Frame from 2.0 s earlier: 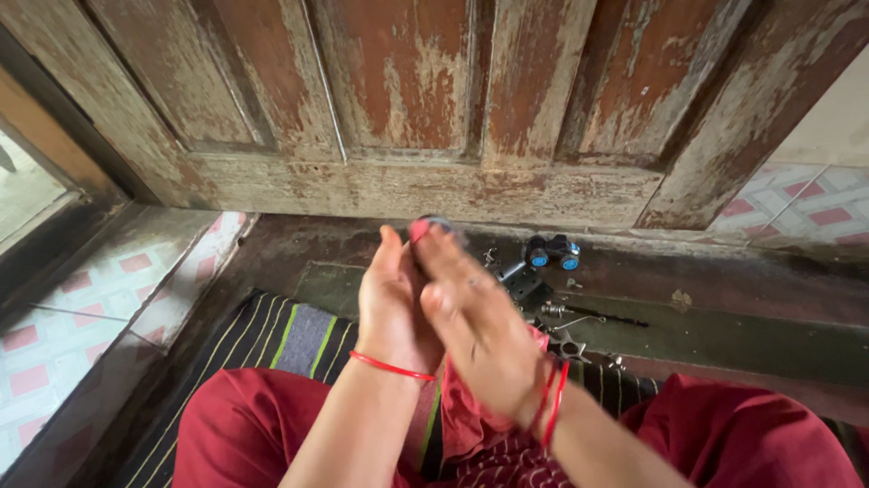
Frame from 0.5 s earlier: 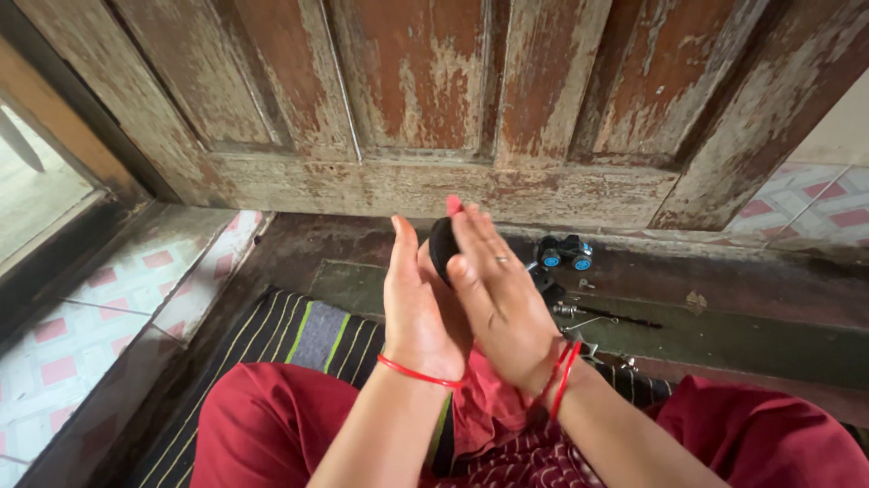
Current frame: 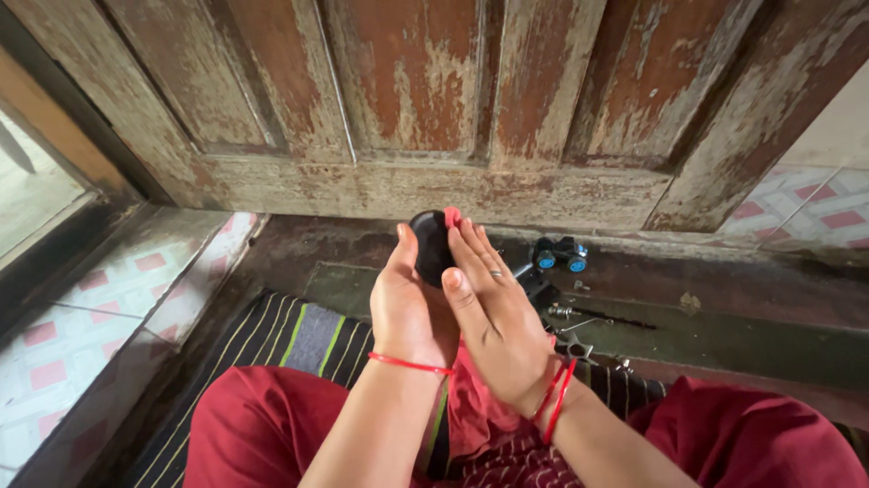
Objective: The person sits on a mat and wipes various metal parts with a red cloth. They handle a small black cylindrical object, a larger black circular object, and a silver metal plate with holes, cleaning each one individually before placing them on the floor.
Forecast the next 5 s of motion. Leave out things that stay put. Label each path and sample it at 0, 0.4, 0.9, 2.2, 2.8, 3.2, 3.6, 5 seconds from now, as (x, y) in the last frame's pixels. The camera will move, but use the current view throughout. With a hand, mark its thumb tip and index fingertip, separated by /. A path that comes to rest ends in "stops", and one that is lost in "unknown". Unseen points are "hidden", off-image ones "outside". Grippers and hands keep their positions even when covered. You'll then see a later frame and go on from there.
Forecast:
red cloth: (475, 404) (483, 405) (482, 405) (502, 321) (495, 313) (459, 365) (473, 366) (451, 377)
black round disc: (433, 247) (449, 259) (445, 269) (437, 256) (435, 262) (420, 267) (424, 257) (420, 253)
left hand: (397, 231)/(443, 222) (423, 246)/(473, 242) (399, 246)/(450, 234) (359, 221)/(438, 246) (358, 238)/(445, 250) (388, 239)/(421, 239) (384, 234)/(417, 225) (388, 238)/(412, 227)
right hand: (449, 271)/(455, 227) (459, 280)/(461, 231) (455, 267)/(455, 233) (414, 321)/(417, 273) (427, 301)/(417, 263) (462, 312)/(440, 283) (454, 225)/(453, 211) (459, 288)/(450, 250)

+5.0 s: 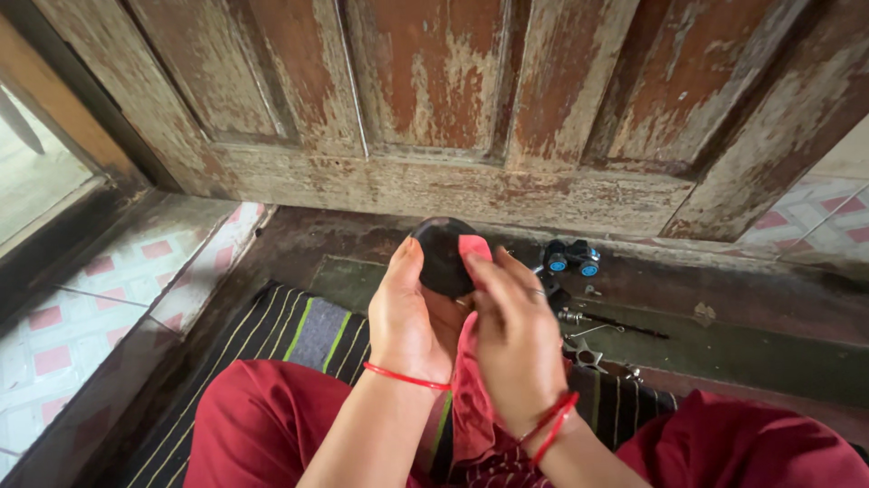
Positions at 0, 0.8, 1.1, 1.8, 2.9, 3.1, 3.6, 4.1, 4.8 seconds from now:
red cloth: (474, 386) (549, 396) (516, 412) (498, 418) (501, 419) (496, 433) (517, 440) (507, 426) (515, 427)
black round disc: (443, 256) (458, 283) (468, 295) (475, 288) (472, 298) (478, 299) (454, 334) (485, 349) (503, 337)
left hand: (410, 239)/(436, 229) (422, 263)/(456, 251) (436, 277)/(473, 271) (451, 277)/(473, 274) (440, 280)/(470, 280) (445, 274)/(472, 282) (428, 319)/(435, 307) (475, 348)/(467, 322) (486, 337)/(485, 321)
right hand: (482, 294)/(475, 254) (518, 292)/(499, 277) (503, 288)/(505, 271) (469, 307)/(470, 293) (505, 312)/(494, 286) (495, 333)/(485, 306) (557, 368)/(554, 356) (537, 350)/(537, 340) (538, 346)/(544, 328)

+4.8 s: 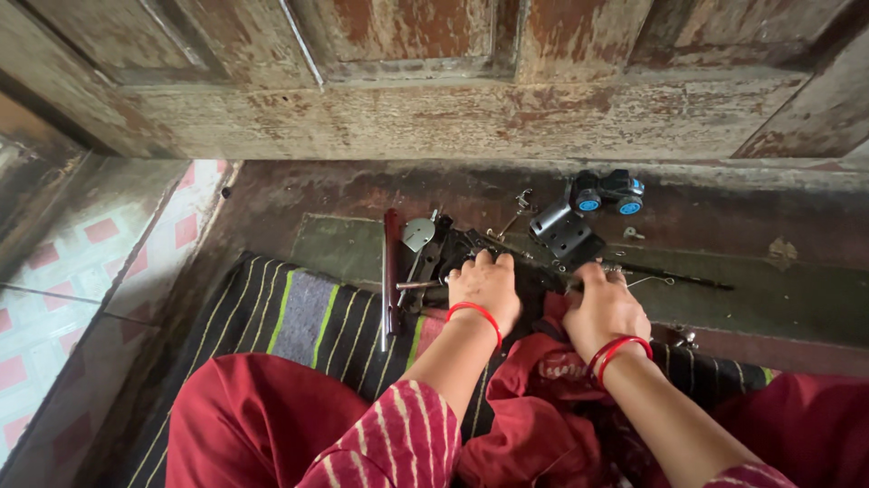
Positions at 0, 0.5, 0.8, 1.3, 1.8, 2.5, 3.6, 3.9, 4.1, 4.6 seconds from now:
red cloth: (543, 400) (543, 396) (542, 392) (548, 376) (541, 388) (555, 392) (572, 428) outside outside outside
silver spiked metal plate with holes: hidden hidden hidden hidden hidden hidden (527, 284) (489, 290) (457, 294) (474, 339)
left hand: (503, 290)/(501, 269) (513, 297)/(495, 281) (513, 301)/(499, 266) (523, 280)/(536, 277) (522, 286)/(534, 270) (524, 315)/(508, 288) (453, 246)/(558, 236) (475, 251)/(551, 256) (429, 242)/(488, 252) (434, 273)/(469, 273)
right hand: (572, 300)/(578, 275) (586, 296)/(582, 266) (587, 276)/(589, 260) (580, 259)/(585, 259) (566, 284)/(558, 269) (588, 314)/(605, 290) (557, 213)/(591, 213) (514, 288)/(518, 252) (540, 356)/(504, 311) (518, 365)/(487, 339)

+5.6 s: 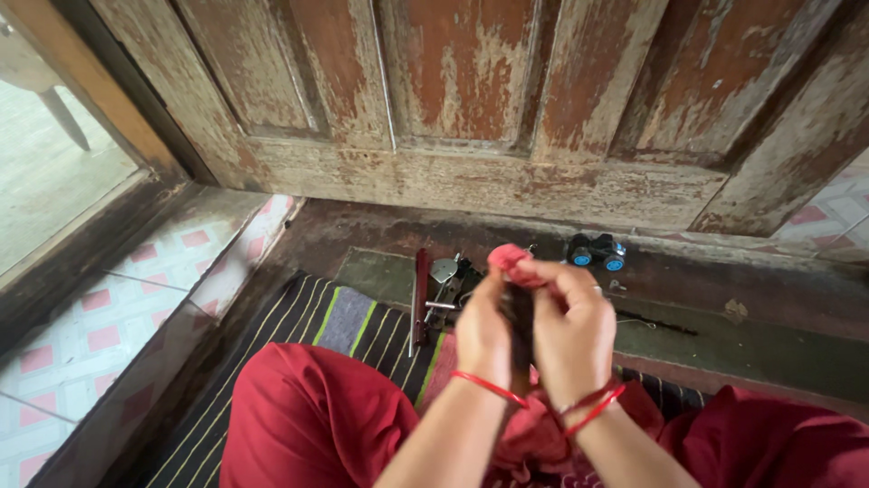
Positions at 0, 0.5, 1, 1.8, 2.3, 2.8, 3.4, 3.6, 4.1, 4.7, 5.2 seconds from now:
red cloth: (532, 423) (526, 425) (508, 425) (510, 418) (493, 430) (511, 406) (527, 402) (492, 418) (518, 401) (524, 396) (526, 388)
silver spiked metal plate with holes: (516, 309) (494, 294) (481, 270) (479, 289) (486, 275) (474, 291) (496, 286) (487, 262) (482, 284) (487, 294) (488, 290)
left hand: (492, 272)/(520, 269) (472, 257)/(507, 263) (436, 243)/(474, 256) (441, 255)/(479, 273) (427, 251)/(466, 273) (444, 259)/(477, 255) (459, 278)/(497, 257) (440, 269)/(487, 259) (450, 280)/(480, 265) stops
right hand: (543, 285)/(527, 270) (513, 270)/(498, 245) (488, 301)/(477, 284) (496, 278)/(479, 265) (479, 308)/(460, 286) (520, 273)/(503, 253) (550, 247)/(542, 233) (491, 313)/(475, 296) (531, 261)/(515, 244) (535, 252)/(527, 245) (547, 240)/(534, 227)

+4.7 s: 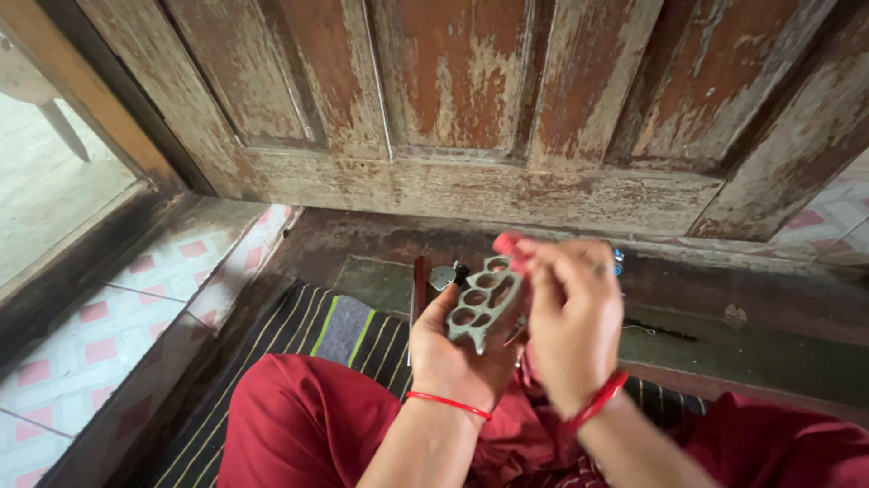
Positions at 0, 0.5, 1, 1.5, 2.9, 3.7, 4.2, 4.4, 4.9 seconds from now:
red cloth: (523, 407) (525, 398) (487, 422) (482, 428) (451, 394) (479, 282) (503, 271) (561, 328) (578, 354)
silver spiked metal plate with holes: (486, 301) (487, 296) (481, 288) (483, 288) (441, 287) (481, 270) (509, 224) (514, 247) (536, 198)
left hand: (452, 288)/(485, 269) (450, 288)/(482, 271) (445, 277)/(485, 267) (443, 282)/(473, 282) (417, 280)/(433, 284) (436, 257)/(469, 258) (458, 217)/(506, 221) (474, 208)/(510, 207) (495, 169)/(540, 162)
right hand: (534, 259)/(525, 252) (545, 247)/(532, 233) (504, 311)/(484, 295) (491, 314)/(482, 299) (446, 322)/(429, 306) (503, 283)/(487, 266) (524, 259)/(508, 238) (585, 202)/(575, 182) (597, 214)/(576, 187)

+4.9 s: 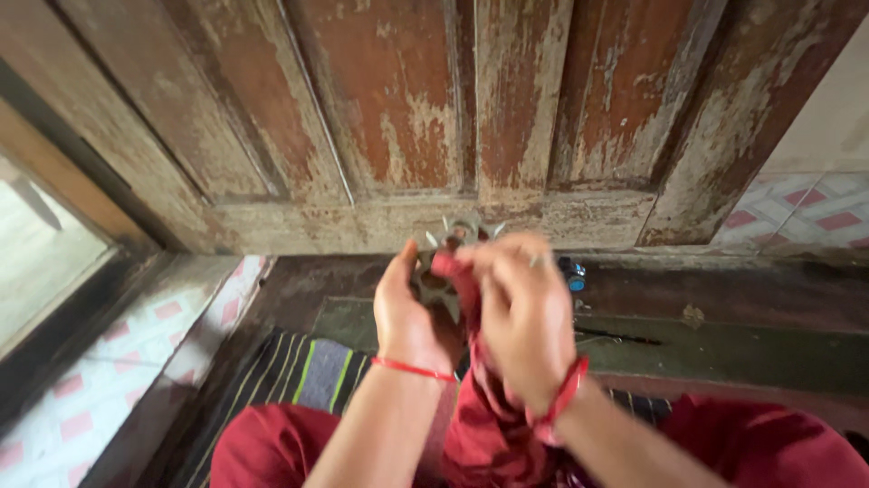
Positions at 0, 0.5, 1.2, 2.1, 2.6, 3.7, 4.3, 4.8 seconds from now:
red cloth: (486, 400) (490, 451) (487, 446) (511, 414) (512, 447) (493, 432) (482, 414) (403, 326)
silver spiked metal plate with holes: (451, 262) (439, 243) (427, 249) (439, 270) (424, 301) (418, 299) (417, 298) (426, 280)
left hand: (414, 240)/(448, 232) (394, 228)/(422, 230) (385, 240)/(415, 238) (395, 240)/(415, 232) (376, 247)/(414, 254) (366, 261)/(410, 253) (387, 277)/(410, 268) (394, 283)/(433, 276)
right hand: (491, 275)/(468, 257) (462, 292)/(446, 278) (458, 286)/(436, 276) (493, 213)/(486, 201) (465, 260)/(449, 245) (467, 256)/(464, 230) (467, 247)/(446, 221) (426, 327)/(408, 304)

